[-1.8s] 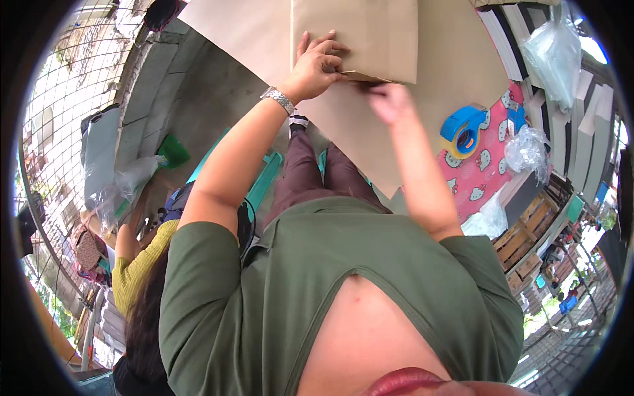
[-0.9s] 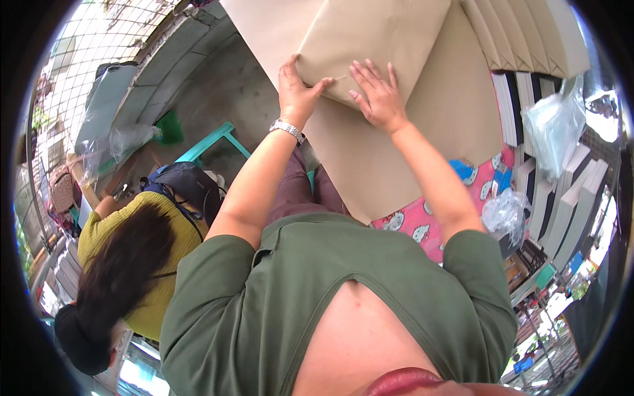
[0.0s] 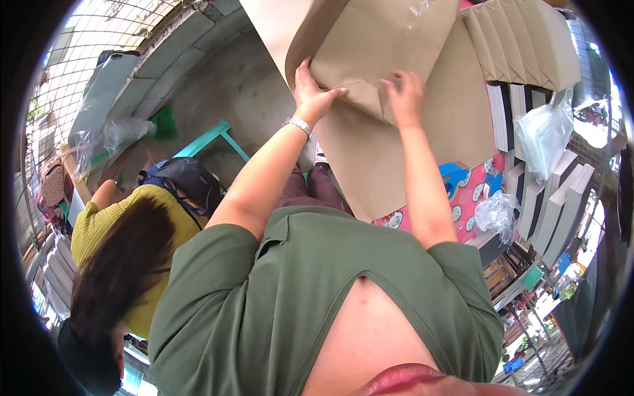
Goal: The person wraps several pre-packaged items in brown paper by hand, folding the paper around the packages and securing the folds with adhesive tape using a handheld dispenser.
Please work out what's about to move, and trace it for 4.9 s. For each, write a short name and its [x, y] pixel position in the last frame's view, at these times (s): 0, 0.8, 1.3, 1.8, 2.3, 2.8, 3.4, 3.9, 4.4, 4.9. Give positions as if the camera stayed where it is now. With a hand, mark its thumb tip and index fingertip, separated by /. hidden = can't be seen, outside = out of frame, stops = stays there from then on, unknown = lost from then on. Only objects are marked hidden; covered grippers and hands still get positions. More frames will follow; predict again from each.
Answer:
brown paper-wrapped package: [384, 49] [385, 37] [381, 36] [380, 44] [385, 52] [376, 52] [350, 92] [365, 58] [363, 51] [364, 49]
blue tape dispenser: [451, 182] [356, 81] [359, 87] [418, 129] [466, 138] [454, 148] stops
left hand: [343, 91]/[306, 59] [348, 89]/[311, 59] [346, 90]/[310, 55] [372, 111]/[382, 83] [394, 125]/[395, 89] [324, 58]/[311, 59] [357, 68]/[354, 61] [332, 40]/[311, 32] [301, 95]/[307, 88] [326, 134]/[323, 92]
right hand: [387, 83]/[400, 80] [368, 87]/[359, 51] [361, 86]/[349, 59] [427, 134]/[422, 119] [445, 140]/[465, 128] [399, 82]/[414, 94] [418, 95]/[439, 93] [401, 68]/[410, 66] [377, 131]/[399, 111] [354, 155]/[354, 139]

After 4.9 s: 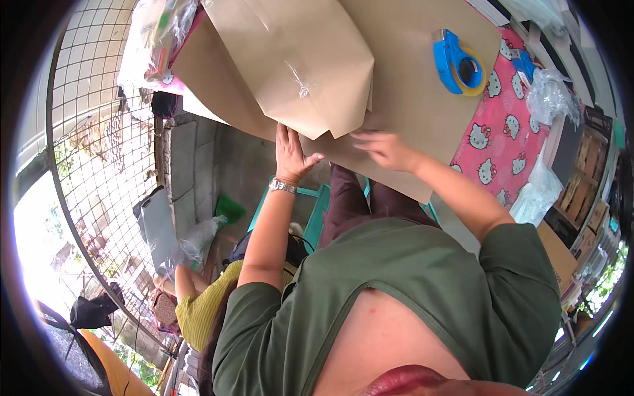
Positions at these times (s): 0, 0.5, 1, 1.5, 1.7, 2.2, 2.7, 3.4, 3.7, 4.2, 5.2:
brown paper-wrapped package: [292, 54] [284, 52] [281, 52] [287, 47] [283, 52] [283, 57] [286, 56] [288, 58] [289, 59] [286, 55] [279, 35]
left hand: [326, 152]/[298, 116] [314, 132]/[309, 116] [262, 100]/[263, 107] [285, 125]/[283, 113] [304, 122]/[296, 107] [308, 132]/[293, 114] [268, 114]/[275, 110] [288, 100]/[289, 96] [303, 117]/[300, 116] [290, 104]/[281, 73] [308, 90]/[311, 47]
right hand: [368, 146]/[358, 132] [334, 115]/[328, 103] [341, 48]/[354, 44] [361, 89]/[353, 84] [345, 95]/[337, 88] [365, 96]/[353, 83] [359, 66]/[348, 76] [326, 73]/[321, 60] [319, 79]/[296, 49] [340, 78]/[300, 51] [360, 47]/[334, 31]

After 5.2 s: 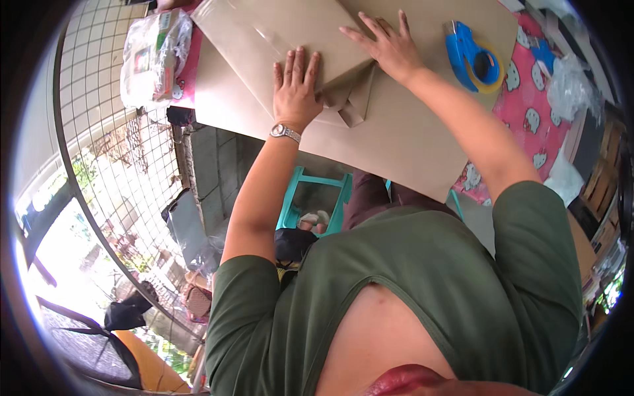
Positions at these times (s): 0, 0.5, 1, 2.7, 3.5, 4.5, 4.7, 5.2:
brown paper-wrapped package: [282, 42] [286, 39] [288, 37] [280, 55] [281, 46] [275, 45] [270, 47] [278, 39]
blue tape dispenser: [474, 59] [474, 59] [474, 59] [474, 59] [474, 59] [274, 97] [318, 69] [388, 33]
left hand: [320, 93]/[317, 51] [321, 92]/[316, 52] [319, 97]/[316, 75] [293, 97]/[249, 108] [289, 96]/[255, 103] [293, 89]/[256, 107] [292, 89]/[252, 103] [377, 67]/[355, 40]
right hand: [369, 45]/[339, 30] [344, 102]/[354, 105] [321, 69]/[323, 77] [295, 74]/[304, 59] [375, 30]/[391, 11] [277, 93]/[261, 83] [330, 66]/[310, 54] [379, 27]/[382, 25]

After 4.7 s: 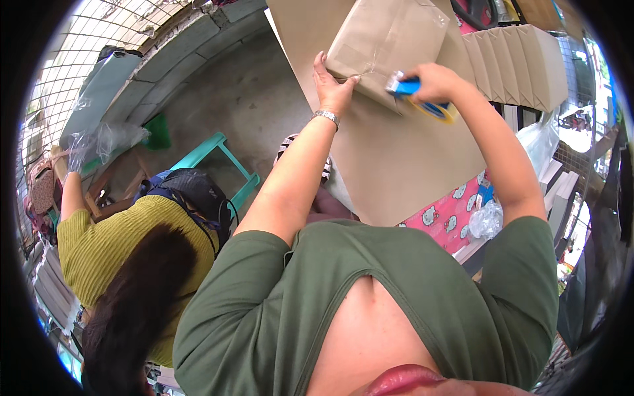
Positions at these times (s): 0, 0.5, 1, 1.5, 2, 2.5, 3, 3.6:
brown paper-wrapped package: [388, 48] [387, 48] [393, 44] [405, 64] [355, 73] [369, 79] [541, 68] [553, 71]
blue tape dispenser: [421, 96] [445, 117] [460, 132] stops
left hand: [356, 78]/[322, 52] [414, 123]/[416, 99] [361, 49]/[330, 36] [350, 41]/[368, 59] [322, 61]/[318, 70] [319, 60]/[322, 65] [531, 12]/[522, 12] [538, 24]/[531, 24]
right hand: [418, 100]/[405, 80] [441, 109]/[437, 108] [420, 89]/[421, 88] [427, 124]/[432, 93] [382, 100]/[388, 99] [410, 97]/[398, 94] [560, 115]/[556, 110] [561, 100]/[558, 104]

